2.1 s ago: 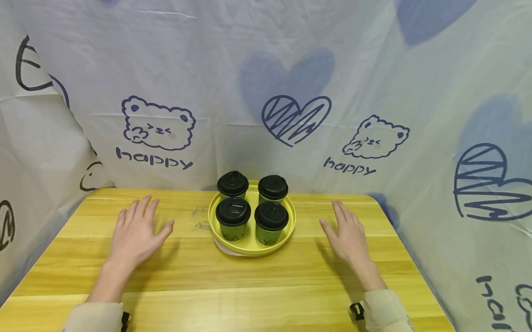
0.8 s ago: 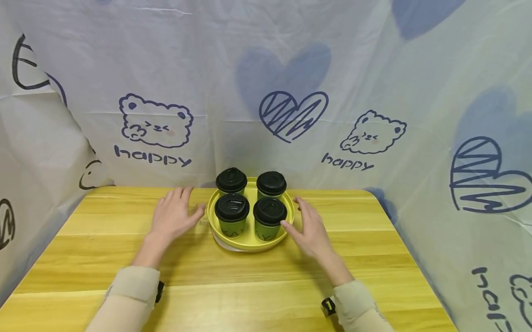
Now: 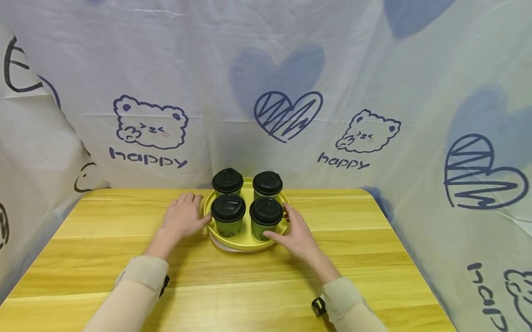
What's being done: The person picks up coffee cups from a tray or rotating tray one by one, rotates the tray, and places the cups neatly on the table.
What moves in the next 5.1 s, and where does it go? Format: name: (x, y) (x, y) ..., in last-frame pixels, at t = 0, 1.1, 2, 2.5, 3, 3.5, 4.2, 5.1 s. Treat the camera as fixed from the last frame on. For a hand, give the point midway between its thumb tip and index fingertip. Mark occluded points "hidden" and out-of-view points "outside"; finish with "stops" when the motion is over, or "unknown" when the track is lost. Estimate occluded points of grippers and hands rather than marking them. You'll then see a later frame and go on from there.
green coffee cup with black lid: (266, 219) (266, 219) (267, 218) (269, 216) (272, 213) (280, 211) (296, 213) (317, 206)
right hand: (273, 214) (264, 218) (265, 216) (266, 214) (269, 210) (277, 209) (291, 212) (311, 205)

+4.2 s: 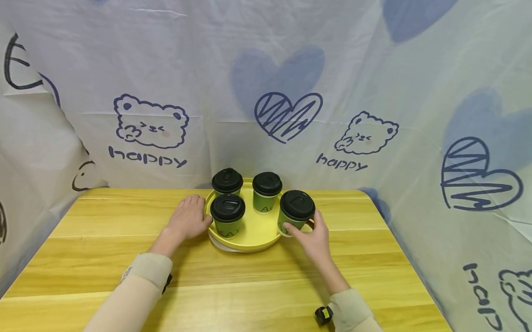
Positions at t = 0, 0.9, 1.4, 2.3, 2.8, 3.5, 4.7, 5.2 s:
green coffee cup with black lid: (295, 213) (316, 206) (324, 201) (344, 197) (352, 199) (354, 203) stops
right hand: (291, 212) (310, 206) (317, 200) (336, 194) (344, 196) (348, 200) (346, 189) (314, 196)

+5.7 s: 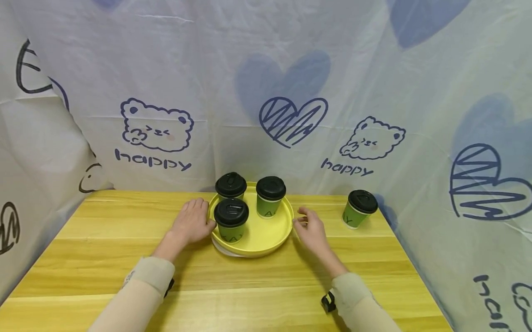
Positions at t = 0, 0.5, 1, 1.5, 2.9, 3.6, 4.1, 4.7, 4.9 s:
green coffee cup with black lid: (270, 196) (270, 196) (270, 196) (272, 200) (274, 209) (272, 211) stops
green coffee cup with black lid: (231, 219) (231, 219) (231, 219) (226, 215) (224, 206) (225, 202) stops
green coffee cup with black lid: (231, 187) (231, 187) (231, 187) (236, 185) (246, 187) (250, 187) stops
right hand: (294, 211) (289, 214) (288, 219) (289, 219) (288, 224) (290, 215) (289, 222) (285, 212) (280, 213)

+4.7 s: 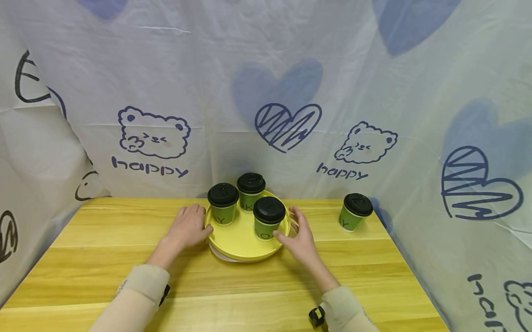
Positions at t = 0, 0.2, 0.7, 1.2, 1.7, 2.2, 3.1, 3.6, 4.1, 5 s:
green coffee cup with black lid: (269, 218) (269, 218) (268, 217) (268, 217) (268, 218) (272, 212) (296, 204) (306, 204) (315, 206) (325, 212)
right hand: (282, 216) (277, 217) (271, 214) (268, 214) (268, 214) (272, 209) (294, 202) (303, 201) (311, 203) (320, 208)

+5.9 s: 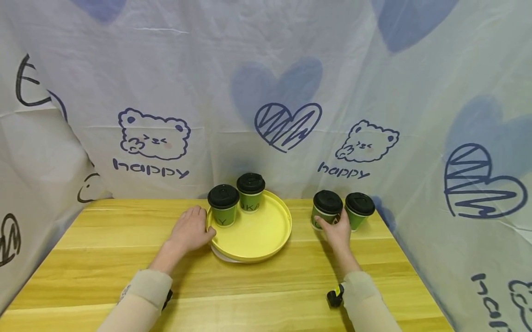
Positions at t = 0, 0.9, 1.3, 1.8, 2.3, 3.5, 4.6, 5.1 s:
green coffee cup with black lid: (224, 205) (224, 205) (224, 205) (224, 205) (224, 205) (225, 202) (229, 198) (231, 197)
green coffee cup with black lid: (250, 192) (250, 192) (250, 192) (250, 192) (250, 192) (254, 192) (259, 192) (261, 194)
right hand: (322, 208) (331, 208) (317, 207) (295, 216) (289, 221) (287, 226) (289, 218) (288, 221)

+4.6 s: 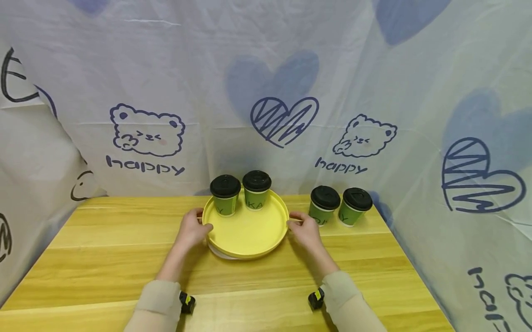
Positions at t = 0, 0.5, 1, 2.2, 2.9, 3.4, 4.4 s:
green coffee cup with black lid: (225, 195) (228, 193) (231, 191) (235, 189) (239, 188) (242, 187) (245, 188)
green coffee cup with black lid: (256, 189) (258, 191) (262, 192) (266, 194) (268, 197) (270, 199) (271, 201)

